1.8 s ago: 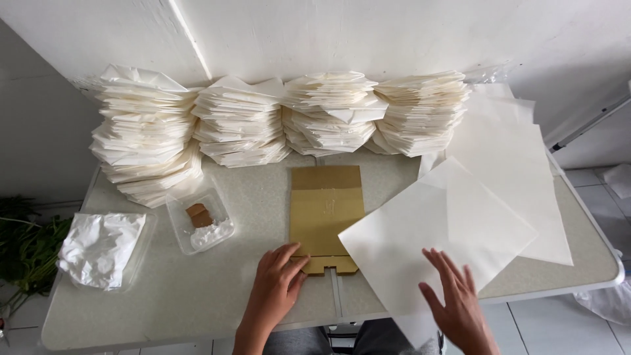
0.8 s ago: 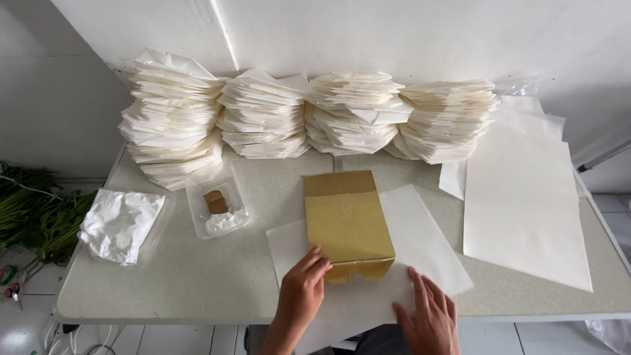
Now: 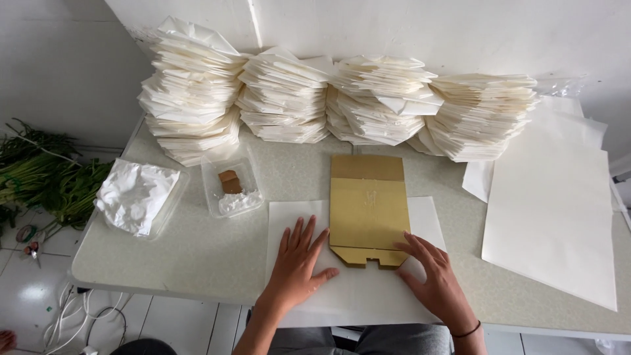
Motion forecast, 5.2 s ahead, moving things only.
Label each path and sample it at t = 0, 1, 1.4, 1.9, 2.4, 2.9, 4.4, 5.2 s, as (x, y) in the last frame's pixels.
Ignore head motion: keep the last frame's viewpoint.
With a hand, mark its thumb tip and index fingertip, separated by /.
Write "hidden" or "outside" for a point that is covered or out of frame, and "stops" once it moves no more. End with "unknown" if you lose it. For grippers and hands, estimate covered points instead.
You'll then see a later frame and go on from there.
gold cardboard template: (369, 210) (367, 237) (366, 240) (367, 233) (355, 237) stops
left hand: (336, 269)/(328, 228) (339, 272)/(327, 223) (339, 275)/(328, 224) (339, 271)/(329, 222) (334, 270)/(326, 231) (318, 260)/(312, 229) (328, 277)/(315, 232) (332, 274)/(321, 232)
right hand: (398, 273)/(404, 233) (403, 293)/(399, 284) (401, 282)/(420, 247) (397, 281)/(414, 246) (394, 282)/(409, 248) (383, 278)/(397, 239) (391, 278)/(399, 246) (396, 280)/(406, 244)

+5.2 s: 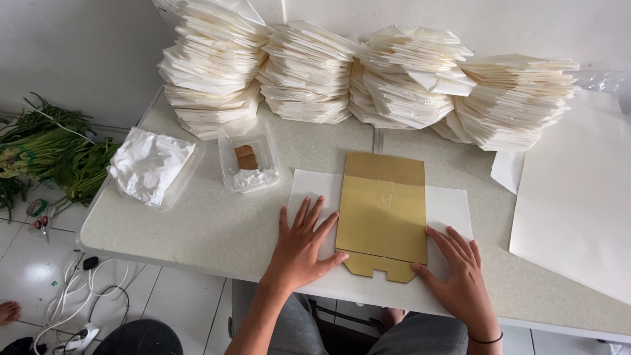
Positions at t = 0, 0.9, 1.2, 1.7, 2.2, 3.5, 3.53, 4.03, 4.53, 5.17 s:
right hand: (414, 266)/(427, 230) (410, 271)/(421, 231) (410, 272)/(423, 230) (408, 270)/(424, 229) (404, 271)/(418, 229) (404, 268)/(419, 229) (404, 268)/(419, 229) (405, 268)/(420, 228) (407, 267)/(421, 227) (470, 276)/(513, 233)

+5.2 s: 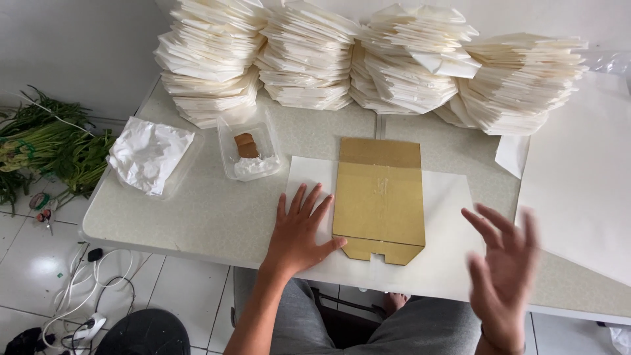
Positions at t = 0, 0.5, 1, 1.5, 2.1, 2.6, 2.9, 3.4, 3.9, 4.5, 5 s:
white paper sheet: (375, 231) (375, 231) (375, 231) (382, 227) (411, 238) (406, 239) (406, 241) (390, 237) (380, 230) stops
left hand: (345, 240)/(330, 195) (348, 233)/(330, 193) (324, 212)/(313, 191) (309, 223)/(281, 203) (302, 207)/(309, 185) (362, 219)/(361, 191) (368, 229)/(364, 191) (363, 219)/(365, 192) (363, 221)/(368, 187) (363, 199)/(369, 182) (369, 202)/(376, 184)

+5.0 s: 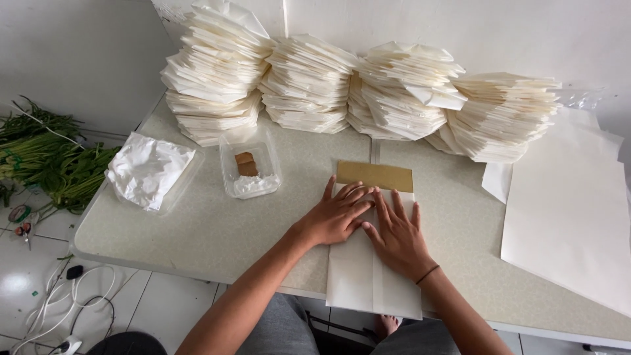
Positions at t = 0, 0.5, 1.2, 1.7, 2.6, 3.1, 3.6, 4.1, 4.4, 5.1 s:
left hand: (365, 224)/(372, 206) (366, 219)/(373, 212) (366, 221)/(370, 216) (363, 223)/(370, 214) (365, 221)/(369, 212) (360, 212)/(349, 180) (377, 293)/(360, 246) (352, 231)/(357, 203) (374, 214)/(378, 187) (363, 204)/(365, 182)
right hand: (362, 223)/(373, 191) (350, 255)/(371, 213) (390, 202)/(406, 170) (378, 262)/(391, 218) (377, 219)/(386, 181) (362, 211)/(358, 181) (359, 216)/(360, 181) (362, 215)/(365, 177) (377, 207)/(385, 168) (364, 256)/(386, 192)

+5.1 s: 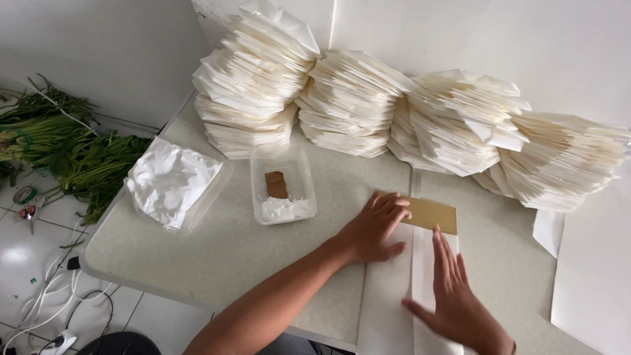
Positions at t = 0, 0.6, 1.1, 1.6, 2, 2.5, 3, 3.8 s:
left hand: (404, 244)/(407, 218) (404, 243)/(407, 214) (414, 221)/(409, 212) (415, 242)/(417, 214) (413, 241)/(418, 216) (415, 240)/(413, 213) (407, 246)/(408, 219) (407, 246)/(407, 221)
right hand: (401, 303)/(434, 236) (470, 339)/(520, 280) (302, 238)/(300, 202) (263, 214)/(286, 195) (268, 215)/(286, 199) (286, 205)/(290, 192) (485, 249)/(471, 212) (469, 312)/(476, 259)

